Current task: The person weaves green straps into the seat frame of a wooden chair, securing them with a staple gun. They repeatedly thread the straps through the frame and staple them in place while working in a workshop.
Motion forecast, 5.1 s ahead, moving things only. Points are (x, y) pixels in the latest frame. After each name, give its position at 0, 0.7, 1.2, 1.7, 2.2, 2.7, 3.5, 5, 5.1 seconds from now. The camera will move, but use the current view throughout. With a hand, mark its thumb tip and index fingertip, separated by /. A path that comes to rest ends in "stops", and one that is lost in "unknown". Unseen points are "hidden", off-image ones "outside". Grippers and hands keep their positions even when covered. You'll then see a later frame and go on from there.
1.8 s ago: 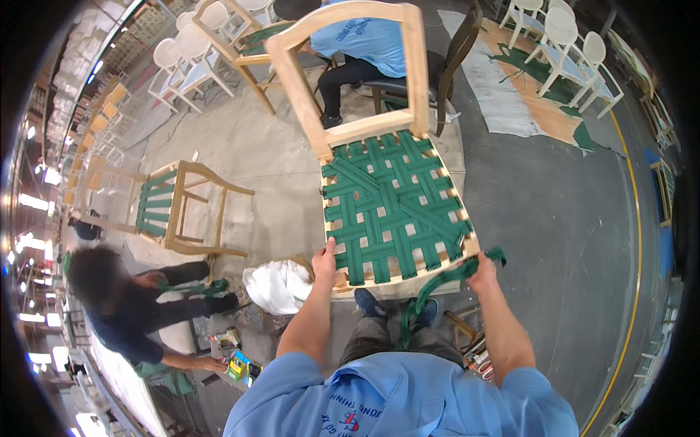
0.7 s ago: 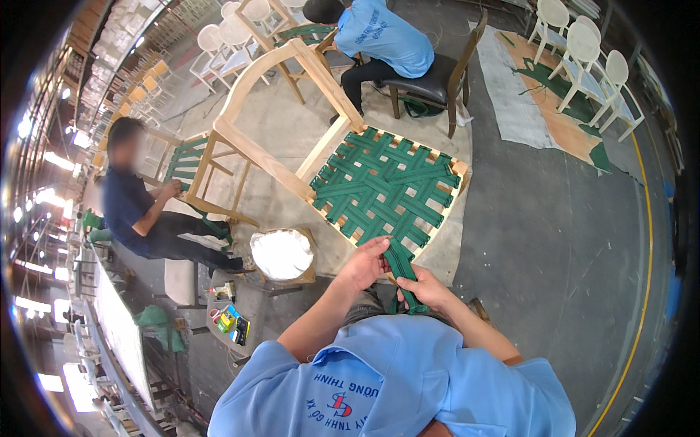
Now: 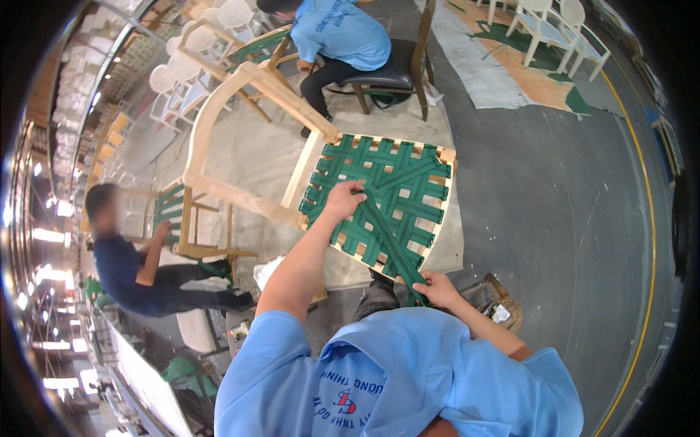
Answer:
long green webbing strap: (396, 251) (394, 232) (403, 238) (410, 236) (409, 241) (411, 243) (403, 245) (400, 254) (401, 254)
left hand: (364, 198)/(361, 192) (380, 199)/(377, 193) (375, 187)/(373, 189) (370, 190)/(371, 197) (366, 188)/(364, 192) (371, 183)/(370, 185) (354, 146)/(357, 152) (365, 188)/(368, 177) (365, 189)/(366, 178)
right hand: (411, 286)/(414, 285) (401, 253)/(408, 244) (373, 199)/(369, 202) (388, 187)/(367, 195) (383, 184)/(359, 195) (382, 184)/(363, 190) (417, 269)/(428, 272) (413, 304)/(422, 305) (415, 305)/(423, 305)

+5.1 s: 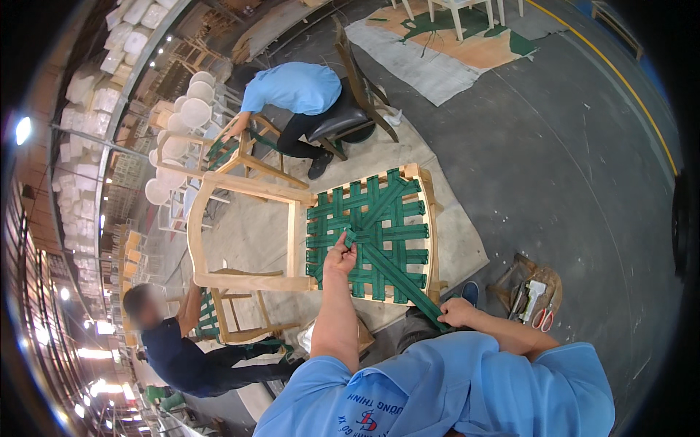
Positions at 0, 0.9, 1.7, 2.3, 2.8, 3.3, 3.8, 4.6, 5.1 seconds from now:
long green webbing strap: (401, 281) (379, 265) (364, 260) (376, 255) (377, 260) (382, 268) (401, 285) (393, 293) (396, 272)
silver pneumatic staple gun: (530, 299) (530, 299) (530, 299) (530, 299) (530, 299) (530, 299) (530, 299) (530, 302) (473, 215)
left hand: (345, 237)/(344, 227) (342, 230)/(345, 231) (323, 222)/(326, 222) (323, 214)/(317, 211) (339, 219)/(326, 210) (336, 221)/(323, 212) (332, 223)/(320, 213) (327, 218)/(315, 205) (335, 218)/(322, 207)
right hand: (435, 321)/(443, 317) (341, 221)/(342, 215) (325, 217)/(323, 214) (327, 203)/(329, 202) (326, 202)/(327, 200) (324, 204)/(326, 202) (422, 205)/(421, 206) (529, 302)/(542, 299) (462, 217)/(467, 211)

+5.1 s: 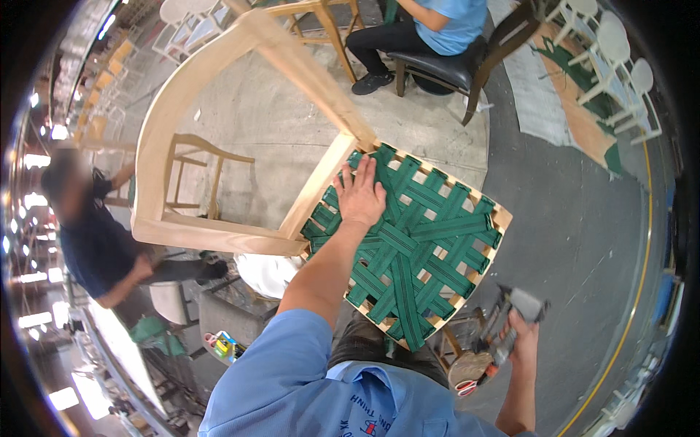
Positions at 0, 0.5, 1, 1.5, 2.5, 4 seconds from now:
long green webbing strap: (406, 300) (417, 299) (415, 304) (416, 302) (419, 302) (378, 301)
silver pneumatic staple gun: (516, 317) (366, 166) (359, 168) (352, 169) (344, 172) (473, 384)
left hand: (378, 185)/(370, 158) (385, 187)/(374, 160) (385, 187)/(374, 160) (383, 185)/(374, 161) (379, 187)/(376, 169) (346, 259)/(351, 255)
right hand: (510, 316)/(513, 307) (383, 160)/(392, 162) (380, 162)/(388, 165) (378, 166)/(385, 168) (374, 170)/(382, 173) (465, 375)/(468, 374)

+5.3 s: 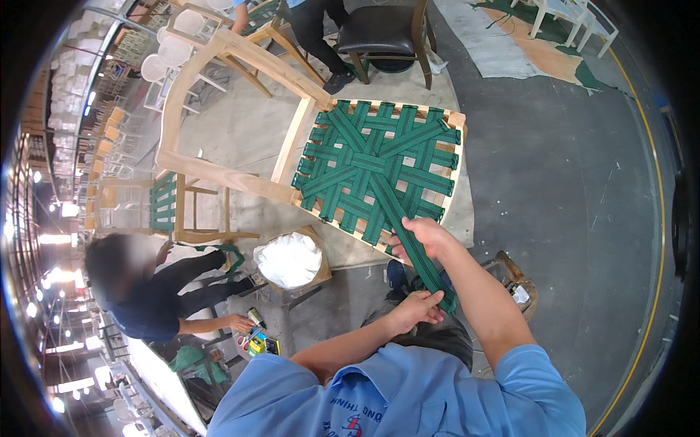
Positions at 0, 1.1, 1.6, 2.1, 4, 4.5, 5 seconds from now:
long green webbing strap: (410, 240) (389, 244) (387, 261) (388, 248) (396, 242) (430, 243) (439, 245)
silver pneumatic staple gun: (517, 295) (517, 295) (517, 295) (517, 295) (509, 302) (422, 269) (414, 265)
left hand: (441, 290)/(444, 303) (353, 213)/(352, 226) (347, 214)/(356, 226) (348, 218)/(352, 228) (413, 273)/(401, 277) (420, 275)/(422, 265) (424, 278)/(427, 270)
right hand: (402, 217)/(393, 232) (412, 283)/(407, 294) (418, 307)/(412, 316) (417, 290)/(417, 294) (513, 292)/(520, 286) (422, 266)/(430, 259) (419, 264)/(425, 257)

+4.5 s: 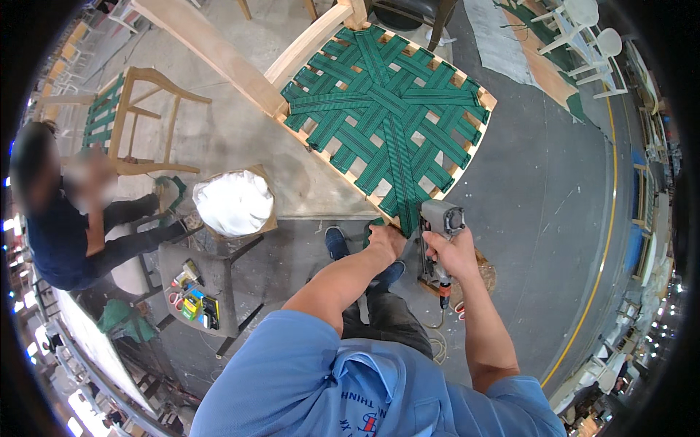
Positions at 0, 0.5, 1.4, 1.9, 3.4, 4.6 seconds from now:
long green webbing strap: (407, 208) (416, 211) (412, 212) (398, 211) (397, 204) (378, 183)
silver pneumatic staple gun: (440, 240) (441, 242) (430, 241) (459, 265) (426, 237) (461, 287)
left hand: (395, 241)/(396, 229) (400, 245)/(401, 236) (400, 246)/(400, 240) (395, 226)/(388, 210) (411, 195)/(411, 179) (377, 193)/(376, 163)
right hand: (425, 234)/(431, 228) (422, 232)/(428, 225) (410, 233)/(417, 226) (445, 256)/(450, 250) (409, 227)/(415, 223) (466, 278)/(463, 281)

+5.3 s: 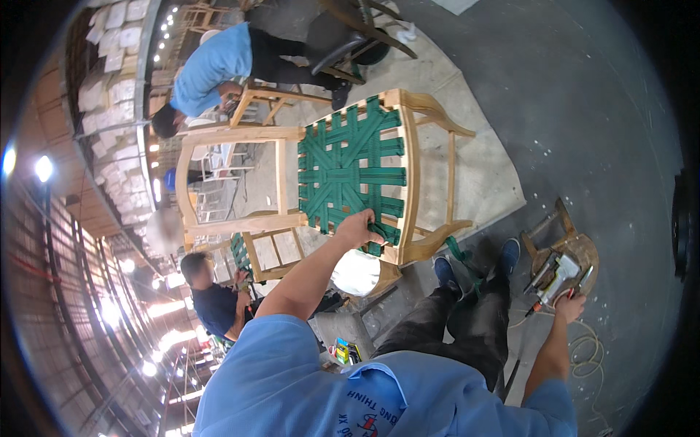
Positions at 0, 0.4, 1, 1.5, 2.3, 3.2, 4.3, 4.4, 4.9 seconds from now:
long green webbing strap: (377, 233) (383, 240) (387, 251) (390, 262) (440, 300) (214, 407) (181, 344) (247, 360) (369, 331)
red-handled scissors: (572, 292) (582, 316) (282, 271) (284, 289) (575, 331) outside hidden hidden hidden
left hand: (385, 244)/(370, 222) (390, 242)/(377, 221) (377, 230)/(384, 220) (379, 242)/(380, 231) (388, 300)/(397, 288) outside (189, 362)/(181, 346) (227, 332)/(224, 317) (345, 328)/(349, 313)
right hand: (571, 288)/(583, 292) (583, 299)/(597, 298) (423, 239)/(410, 222) (415, 241)/(406, 230) (564, 298)/(573, 301) (554, 224)/(567, 210) (415, 131)/(420, 126) (399, 119)/(402, 121) (303, 161)/(306, 159)

